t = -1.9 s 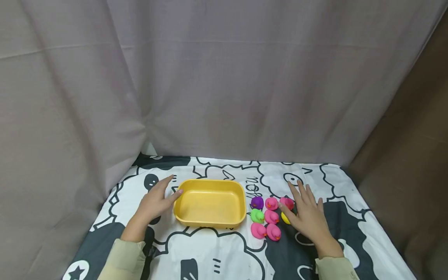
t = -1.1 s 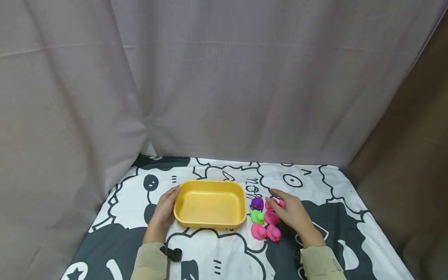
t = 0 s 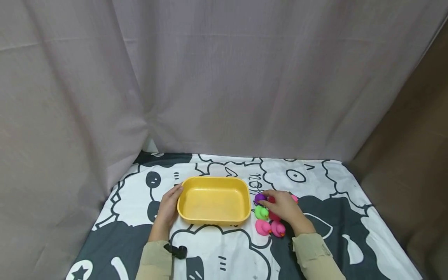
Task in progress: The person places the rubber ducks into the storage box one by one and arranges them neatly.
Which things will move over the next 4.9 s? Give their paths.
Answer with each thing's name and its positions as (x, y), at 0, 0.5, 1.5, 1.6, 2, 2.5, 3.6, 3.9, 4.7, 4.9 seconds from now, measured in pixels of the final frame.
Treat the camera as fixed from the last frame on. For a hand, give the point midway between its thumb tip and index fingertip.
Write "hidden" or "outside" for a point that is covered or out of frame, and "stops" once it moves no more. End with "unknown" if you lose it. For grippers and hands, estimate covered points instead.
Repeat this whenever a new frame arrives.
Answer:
purple rubber duck: (260, 199) (260, 199) (260, 199) (260, 199) (259, 198) (261, 196) (250, 186) (236, 186) (209, 185) (202, 184)
right hand: (267, 197) (267, 197) (267, 197) (266, 197) (267, 196) (268, 194) (257, 185) (243, 185) (217, 184) (209, 183)

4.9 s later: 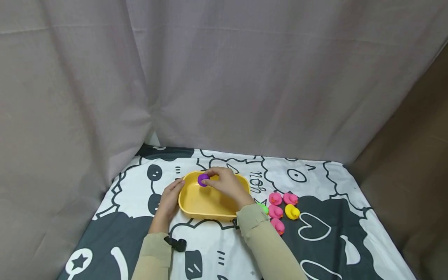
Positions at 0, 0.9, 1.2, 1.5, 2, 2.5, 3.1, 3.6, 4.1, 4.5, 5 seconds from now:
purple rubber duck: (204, 180) (196, 184) (197, 187) stops
right hand: (210, 178) (202, 182) (203, 185) (203, 185) (203, 186) (203, 186) (203, 184) (208, 182) (216, 179) (225, 177) (239, 176)

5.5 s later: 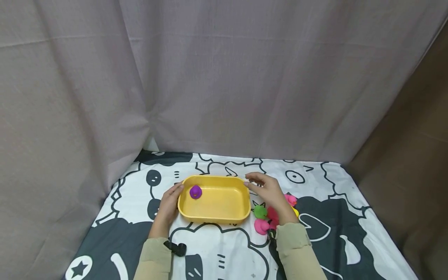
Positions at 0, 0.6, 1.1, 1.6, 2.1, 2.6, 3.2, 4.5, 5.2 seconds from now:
pink rubber duck: (274, 200) (274, 200) (273, 201) (273, 200) (274, 200) (274, 200) (272, 199) (252, 189) (235, 189)
right hand: (252, 179) (274, 185) (278, 194) (279, 196) (279, 197) (279, 197) (279, 196) (260, 186) (242, 186)

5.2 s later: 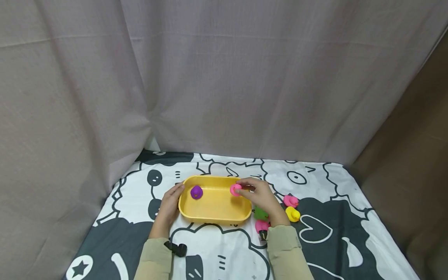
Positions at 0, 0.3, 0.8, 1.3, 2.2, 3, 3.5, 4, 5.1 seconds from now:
pink rubber duck: (236, 190) (227, 192) (217, 193) (211, 195) stops
right hand: (243, 187) (234, 188) (223, 190) (217, 190) (218, 191) (218, 193) (220, 192) stops

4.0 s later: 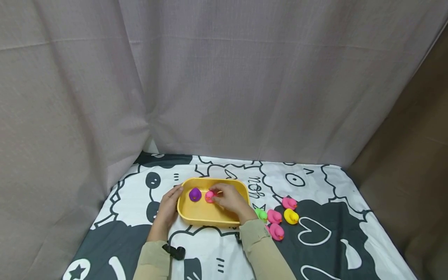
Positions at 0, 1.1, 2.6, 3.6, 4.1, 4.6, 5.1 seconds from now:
pink rubber duck: (289, 203) (289, 203) hidden (289, 202) (279, 192) (258, 186) (244, 187)
right hand: (218, 194) (218, 191) (271, 186) (298, 199) (290, 189) (267, 183) (253, 184)

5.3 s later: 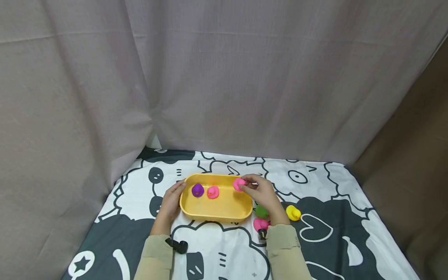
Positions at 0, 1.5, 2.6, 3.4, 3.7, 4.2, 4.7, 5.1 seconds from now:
pink rubber duck: (239, 184) (226, 193) stops
right hand: (248, 182) (232, 189) (230, 187) (233, 187) (233, 187) (251, 186) (272, 208) (272, 210)

